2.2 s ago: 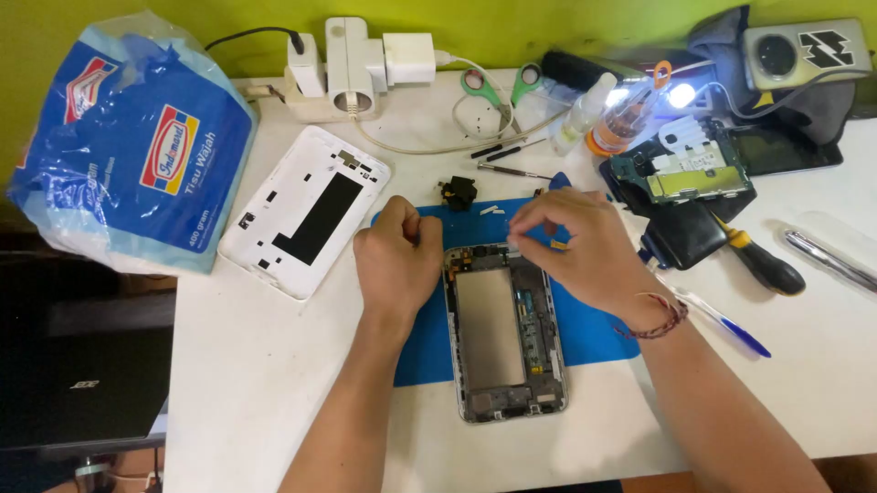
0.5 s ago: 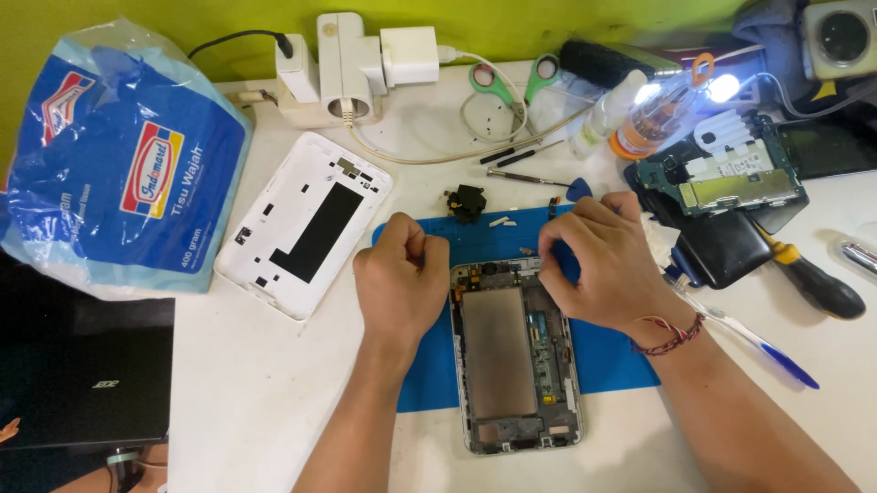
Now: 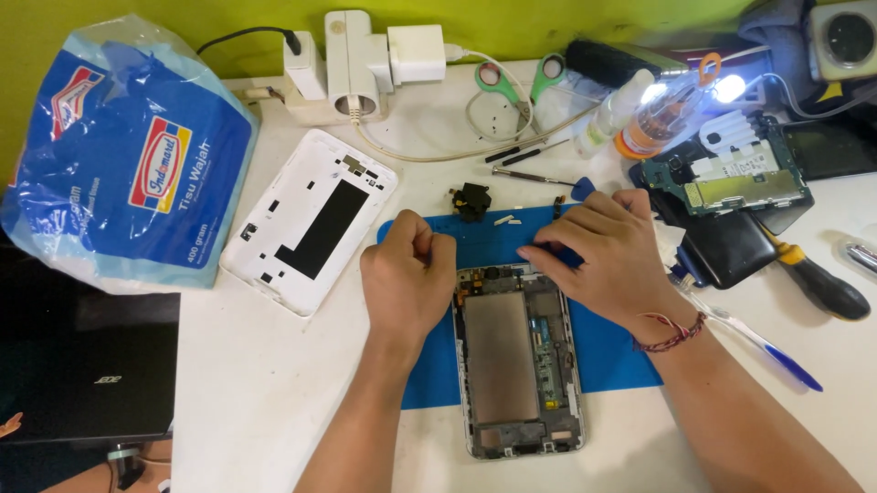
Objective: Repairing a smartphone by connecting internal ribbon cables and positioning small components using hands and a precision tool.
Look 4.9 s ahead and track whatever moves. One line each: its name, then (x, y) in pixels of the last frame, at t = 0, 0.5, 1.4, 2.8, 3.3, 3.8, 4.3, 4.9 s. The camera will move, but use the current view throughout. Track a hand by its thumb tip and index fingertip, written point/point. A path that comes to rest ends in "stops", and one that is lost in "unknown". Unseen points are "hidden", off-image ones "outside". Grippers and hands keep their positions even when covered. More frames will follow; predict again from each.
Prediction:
tiny black and gold phone component: (521, 252) hidden hidden (506, 264) (502, 267) stops
left hand: (428, 241)/(429, 261) (426, 239)/(429, 260) (446, 238)/(444, 266) (494, 262)/(507, 255) (497, 270)/(506, 267) (470, 256)/(491, 243) (465, 259)/(490, 254) (479, 266)/(474, 301)
right hand: (524, 239)/(544, 245) (530, 237)/(537, 242) (544, 239)/(518, 238) (517, 259)/(513, 249) (510, 264)/(507, 260) (507, 268)/(508, 265) (514, 267)/(507, 265) (521, 264)/(515, 279)

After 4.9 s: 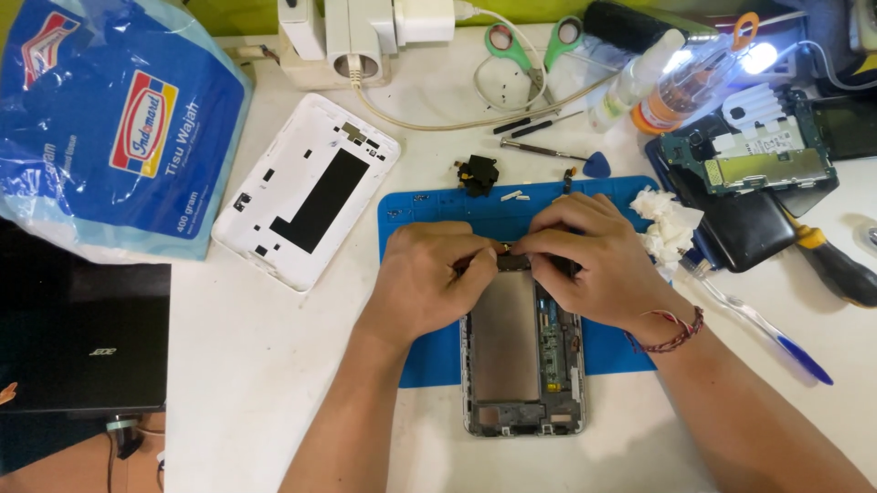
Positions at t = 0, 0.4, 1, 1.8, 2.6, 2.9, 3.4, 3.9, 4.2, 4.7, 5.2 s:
left hand: (486, 243)/(478, 280) (483, 237)/(465, 284) (482, 233)/(479, 272) (473, 226)/(489, 242) (469, 228)/(463, 219) (467, 225)/(461, 229) (462, 220)/(451, 230) (464, 221)/(456, 230) (442, 216)/(452, 234) (449, 212)/(453, 227) (452, 212)/(454, 224)
right hand: (529, 242)/(522, 258) (531, 240)/(519, 253) (526, 242)/(516, 242) (555, 220)/(539, 232) (605, 225)/(583, 228) (604, 220)/(584, 219) (617, 218)/(595, 216) (604, 212)/(587, 212) (542, 235)/(520, 239) (522, 250)/(503, 242) (520, 252)/(502, 246)

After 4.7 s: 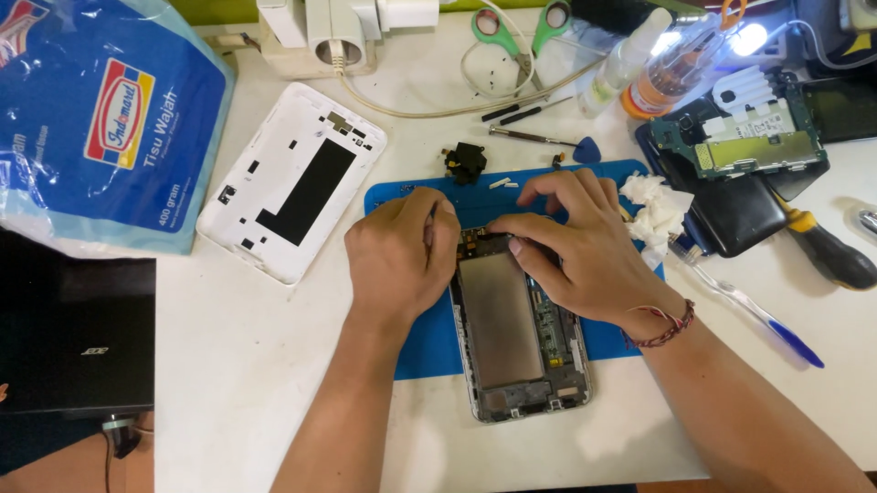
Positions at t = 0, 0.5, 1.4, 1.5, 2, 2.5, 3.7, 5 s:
short orange ribbon cable: hidden hidden hidden hidden hidden hidden (550, 184) (463, 217)
left hand: (436, 201)/(441, 217) (439, 201)/(442, 214) (481, 223)/(469, 214) (484, 223)/(469, 216) (483, 226)/(465, 221) (446, 195)/(426, 240) (430, 190)/(432, 234) (443, 215)/(451, 231)
right hand: (512, 239)/(492, 231) (509, 240)/(492, 235) (516, 232)/(499, 237) (514, 232)/(498, 230) (522, 222)/(508, 215) (560, 190)/(542, 189) (560, 174)/(564, 184) (540, 186)/(527, 168)

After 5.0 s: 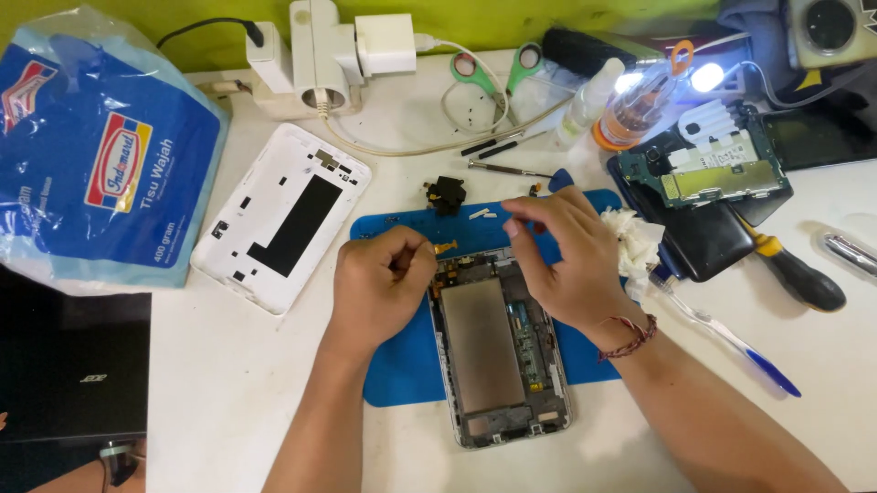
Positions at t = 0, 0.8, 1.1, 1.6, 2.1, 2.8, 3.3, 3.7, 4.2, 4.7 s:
short orange ribbon cable: (443, 248) (437, 248) (436, 244) (447, 261) (443, 267) (433, 237) (430, 234) (430, 246) (440, 266) (441, 267)
left hand: (423, 246)/(431, 261) (412, 247)/(424, 264) (417, 244)/(422, 262) (426, 256)/(435, 268) (434, 264)/(434, 266) (415, 242)/(425, 249) (414, 239)/(421, 250) (411, 244)/(418, 255) (418, 257)/(422, 278) (422, 259)/(418, 281)
right hand: (512, 219)/(500, 203) (630, 212)/(650, 181) (632, 218)/(640, 189) (580, 212)/(582, 217) (571, 209)/(568, 217) (618, 211)/(608, 215) (653, 232)/(637, 223) (685, 257)/(684, 238) (654, 257)/(658, 238) (639, 250)/(639, 236)

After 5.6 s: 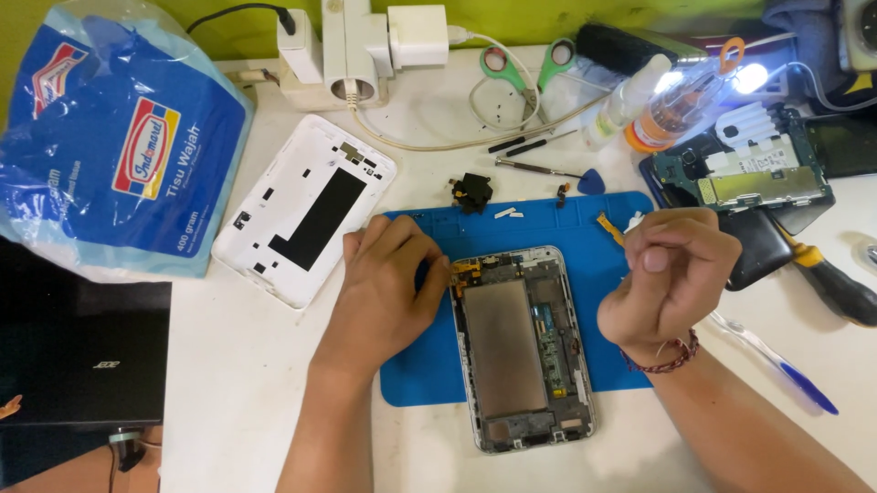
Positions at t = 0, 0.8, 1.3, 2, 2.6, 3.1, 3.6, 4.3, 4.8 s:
left hand: (443, 254)/(429, 279) (446, 288)/(454, 265) (447, 284)/(451, 268) (451, 284)/(456, 272) (449, 280)/(456, 262) (449, 287)/(454, 266) (450, 285)/(455, 266) (441, 258)/(445, 262) (443, 267)/(445, 270)
right hand: (661, 244)/(653, 240) (656, 245)/(645, 241) (650, 245)/(639, 244) (645, 243)/(633, 242) (501, 275)/(486, 270) (499, 281)/(482, 275) (502, 271)/(489, 268) (500, 278)/(485, 262) (494, 291)/(479, 254)

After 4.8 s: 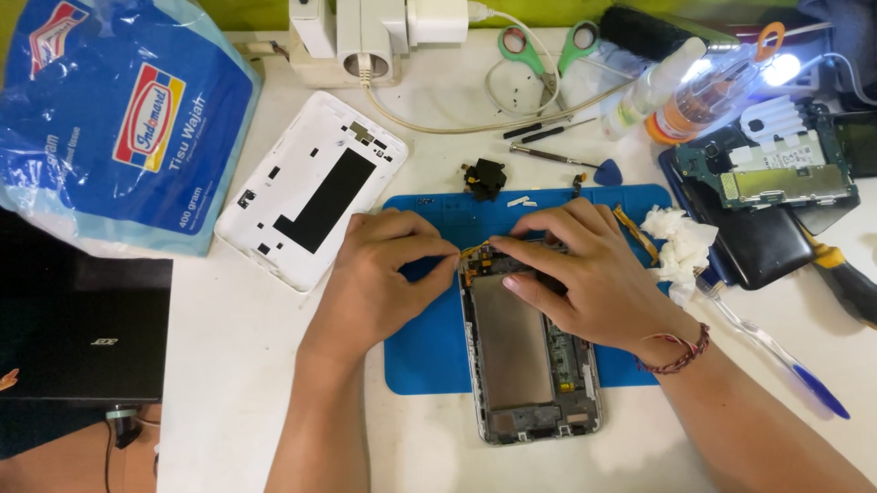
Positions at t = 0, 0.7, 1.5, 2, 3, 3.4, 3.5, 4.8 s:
short orange ribbon cable: (473, 251) (467, 241) (469, 229) (485, 242) (493, 248) (508, 248) (506, 243) (526, 245)
left hand: (455, 255)/(457, 257) (447, 242)/(451, 238) (449, 242)/(451, 241) (468, 249)/(476, 243) (472, 245)/(485, 235) (486, 252)/(494, 233) stops
right hand: (507, 281)/(493, 242) (550, 239)/(535, 228) (504, 215)/(488, 209) (507, 236)/(495, 230) (496, 265)/(483, 227) (510, 237)/(496, 212) (513, 228)/(500, 207) (552, 218)/(546, 217)

